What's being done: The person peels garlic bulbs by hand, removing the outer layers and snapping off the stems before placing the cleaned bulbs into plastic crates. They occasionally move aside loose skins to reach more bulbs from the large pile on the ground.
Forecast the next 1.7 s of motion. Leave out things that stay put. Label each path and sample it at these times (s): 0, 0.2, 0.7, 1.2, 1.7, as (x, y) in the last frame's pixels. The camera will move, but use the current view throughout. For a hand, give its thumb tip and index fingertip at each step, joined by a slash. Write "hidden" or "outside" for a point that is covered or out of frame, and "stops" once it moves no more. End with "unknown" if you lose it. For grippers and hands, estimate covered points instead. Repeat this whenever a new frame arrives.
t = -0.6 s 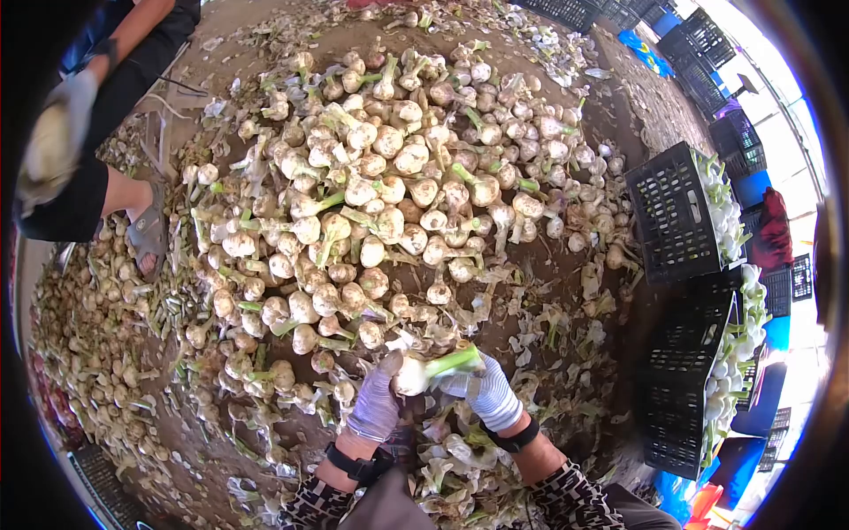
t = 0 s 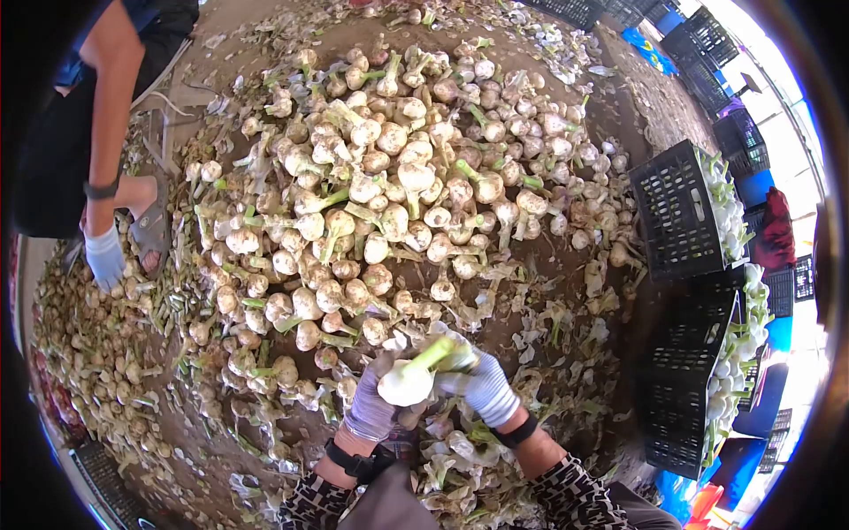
garlic bulb with green stem: (411, 380) (422, 378) (490, 375) (539, 364) (547, 371)
left hand: (384, 358)/(420, 371) (400, 367)/(411, 354) (444, 367)/(432, 332) (495, 413)/(489, 384) (454, 364)/(444, 364)
right hand: (442, 379)/(441, 359) (497, 353)/(497, 332) (513, 369)/(512, 362) (575, 355)/(560, 352) (586, 366)/(566, 366)

